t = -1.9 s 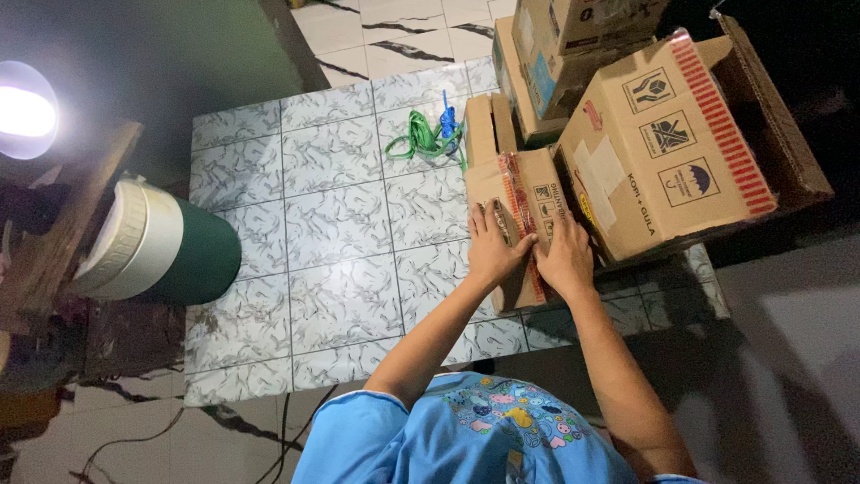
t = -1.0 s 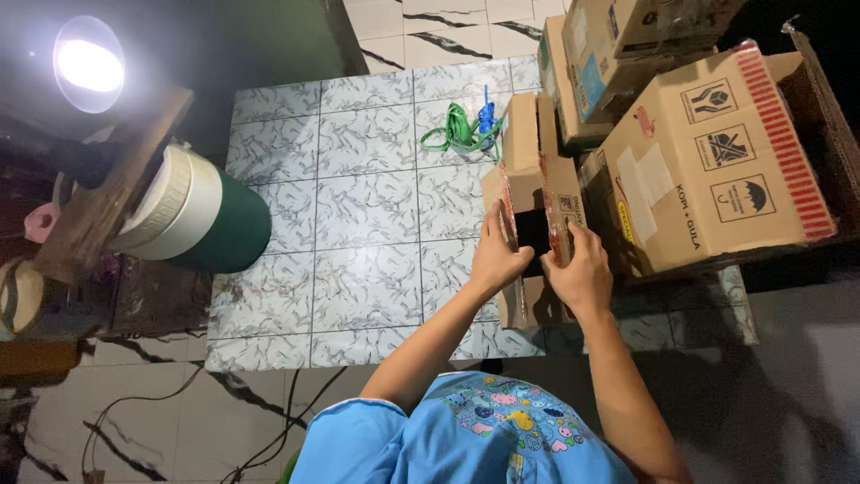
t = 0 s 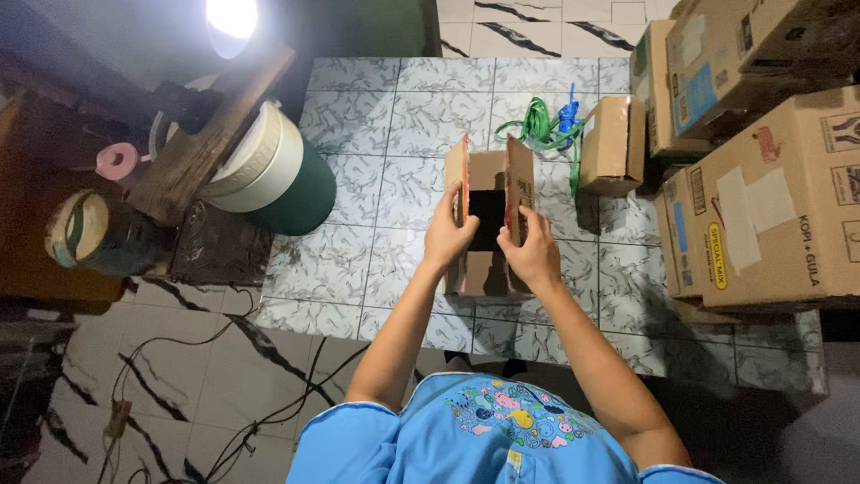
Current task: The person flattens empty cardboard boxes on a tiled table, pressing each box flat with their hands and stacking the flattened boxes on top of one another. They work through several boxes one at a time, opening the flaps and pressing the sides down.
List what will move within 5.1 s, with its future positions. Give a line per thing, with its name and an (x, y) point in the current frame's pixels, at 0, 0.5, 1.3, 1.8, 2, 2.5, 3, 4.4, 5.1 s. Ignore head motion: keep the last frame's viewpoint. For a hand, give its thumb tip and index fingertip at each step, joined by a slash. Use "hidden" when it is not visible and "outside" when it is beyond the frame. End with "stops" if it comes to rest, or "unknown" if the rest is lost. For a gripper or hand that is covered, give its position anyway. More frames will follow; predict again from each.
left hand: (472, 218)/(456, 182) (419, 222)/(405, 184) (425, 215)/(421, 186) (423, 215)/(415, 184) (424, 204)/(421, 185) (408, 232)/(429, 210) (439, 251)/(447, 241) (457, 260)/(400, 232) (420, 224)/(408, 217)
right hand: (503, 229)/(524, 205) (547, 223)/(555, 196) (530, 259)/(528, 249) (531, 321)/(509, 308) (532, 321)/(511, 308) (566, 270)/(545, 261) (589, 237)/(573, 224) (556, 177)/(581, 182) (556, 178)/(581, 182)

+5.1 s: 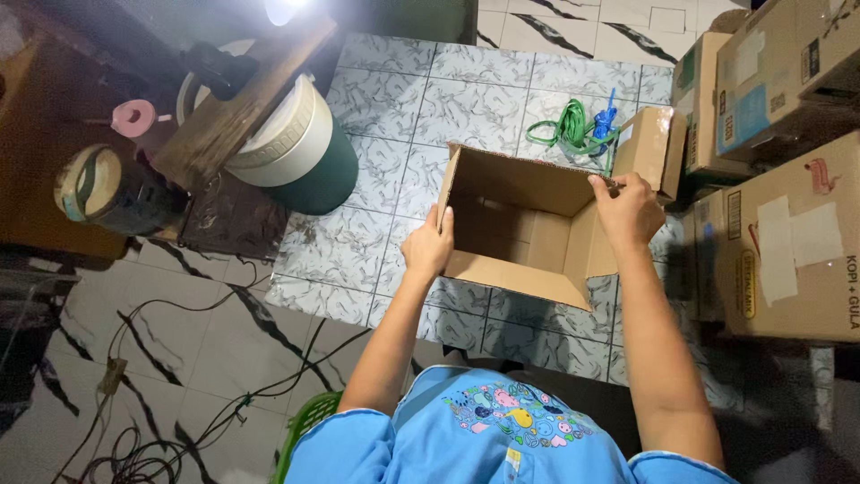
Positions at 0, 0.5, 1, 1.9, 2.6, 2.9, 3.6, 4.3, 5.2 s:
cardboard box with orange labels: (525, 222) (517, 219) (522, 216) (505, 215) (495, 217) (496, 211) (488, 213) (495, 210) (514, 213)
left hand: (449, 213)/(435, 205) (411, 193)/(425, 202) (408, 180)/(419, 188) (405, 177)/(409, 203) (434, 188)/(431, 173) (427, 187)/(434, 178) (454, 207)/(443, 185) (449, 207)/(437, 184) (561, 292)/(554, 223)
right hand: (593, 180)/(617, 187) (597, 172)/(620, 178) (616, 188)/(632, 196) (504, 290)/(522, 278) (455, 297)/(473, 281) (443, 286)/(464, 273) (566, 243)/(567, 242) (566, 234)/(562, 237) (607, 241)/(581, 237)

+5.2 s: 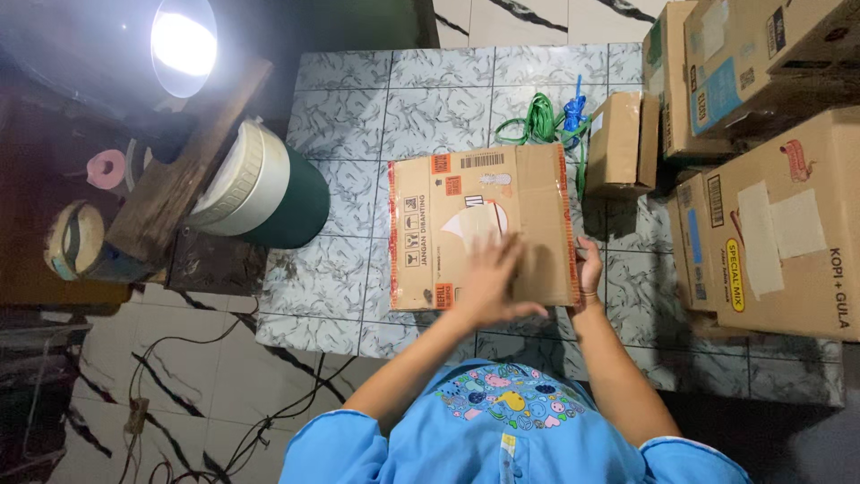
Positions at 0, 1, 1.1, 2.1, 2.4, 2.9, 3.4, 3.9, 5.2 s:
cardboard box with orange labels: (481, 229) (486, 224) (487, 227) (484, 231) (483, 230) (481, 228) (482, 229) (480, 231) (471, 199)
left hand: (534, 310)/(517, 240) (550, 301)/(551, 245) (549, 301)/(551, 245) (549, 325)/(571, 263) (548, 328)/(581, 267) (561, 319)/(578, 262) (562, 312)/(575, 262) (563, 314)/(575, 261) (479, 198)/(444, 158)
right hand: (583, 241)/(556, 241) (566, 302)/(563, 292) (571, 315)/(570, 302) (580, 294)/(572, 270) (586, 294)/(566, 279) (581, 163)/(566, 179) (541, 163)/(527, 181) (564, 159)/(551, 169) (507, 139)/(543, 114)

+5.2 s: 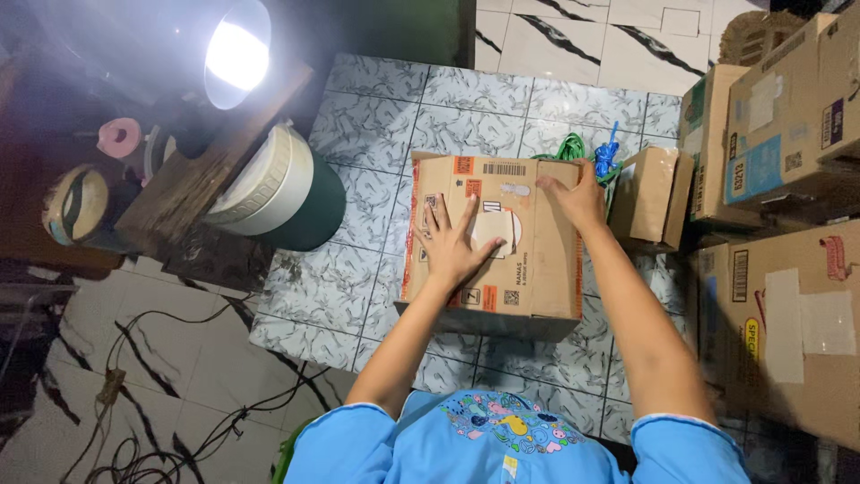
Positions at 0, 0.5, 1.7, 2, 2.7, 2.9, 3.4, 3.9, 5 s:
cardboard box with orange labels: (494, 242) (488, 238) (480, 289) (491, 280) (500, 278) (499, 287) (500, 296) (533, 303) (533, 303)
left hand: (502, 242)/(473, 195) (500, 221)/(473, 179) (493, 266)/(469, 230) (502, 253)/(478, 220) (511, 255)/(485, 216) (506, 265)/(482, 222) (515, 280)/(506, 248) (584, 284)/(581, 249) (806, 232)/(817, 177)
right hand: (538, 184)/(578, 161) (537, 172)/(573, 158) (493, 292)/(513, 261) (503, 282)/(522, 250) (513, 280)/(531, 249) (515, 281)/(530, 250) (537, 286)/(562, 261) (614, 312)/(656, 294) (844, 386)/outside

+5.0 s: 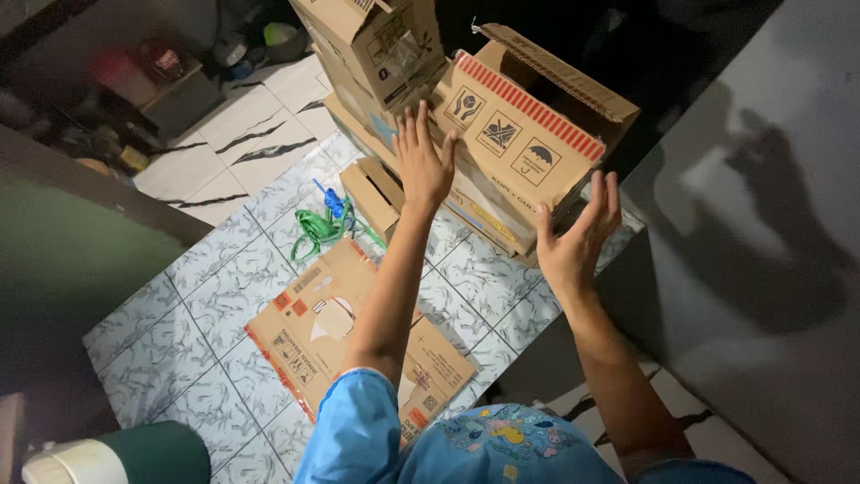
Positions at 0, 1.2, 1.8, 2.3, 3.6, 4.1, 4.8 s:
Kopi + Gula cardboard box with red striped tape: (524, 141) (502, 160) (418, 192) (326, 267) (332, 331) (323, 325) (311, 292)
left hand: (453, 134)/(420, 102) (434, 170)/(390, 153) (351, 249)/(299, 239) (282, 342)/(232, 348) (276, 408)/(277, 388) (274, 405)/(256, 371) (311, 385)/(278, 330)
right hand: (541, 208)/(595, 176) (551, 214)/(575, 188) (482, 256)/(515, 215) (404, 297)/(410, 258) (402, 354)/(391, 343) (349, 264)/(333, 229) (313, 215)/(316, 192)

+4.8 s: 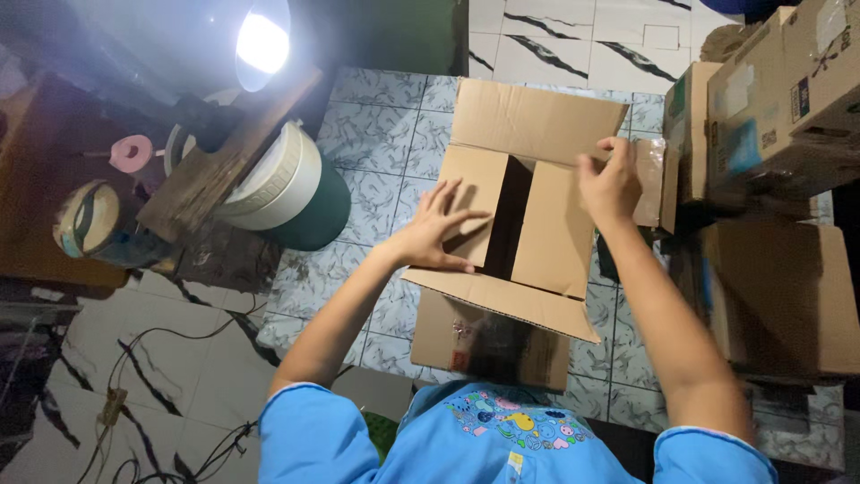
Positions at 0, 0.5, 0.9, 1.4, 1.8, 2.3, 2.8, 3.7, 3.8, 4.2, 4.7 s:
Kopi + Gula cardboard box with red striped tape: (517, 208) (521, 212) (516, 210) (511, 236) (525, 233) (506, 228) (493, 221) (493, 225) (495, 224) (504, 222) (531, 225)
left hand: (472, 275)/(486, 214) (490, 266)/(488, 228) (409, 227)/(381, 192) (379, 239)/(398, 237) (405, 217)/(434, 215) (395, 224)/(398, 224) (418, 236)/(366, 209) (399, 195)/(387, 154) (401, 193)/(386, 155) (543, 272)/(542, 217) (600, 306)/(609, 254)
right hand: (579, 155)/(607, 141) (542, 177)/(608, 133) (645, 154)/(617, 150) (666, 206)/(644, 175) (635, 270)/(638, 232) (521, 347)/(536, 316) (480, 360)/(491, 335) (609, 275)/(605, 275) (607, 278)/(604, 279) (614, 283)/(625, 274) (693, 301)/(693, 283)

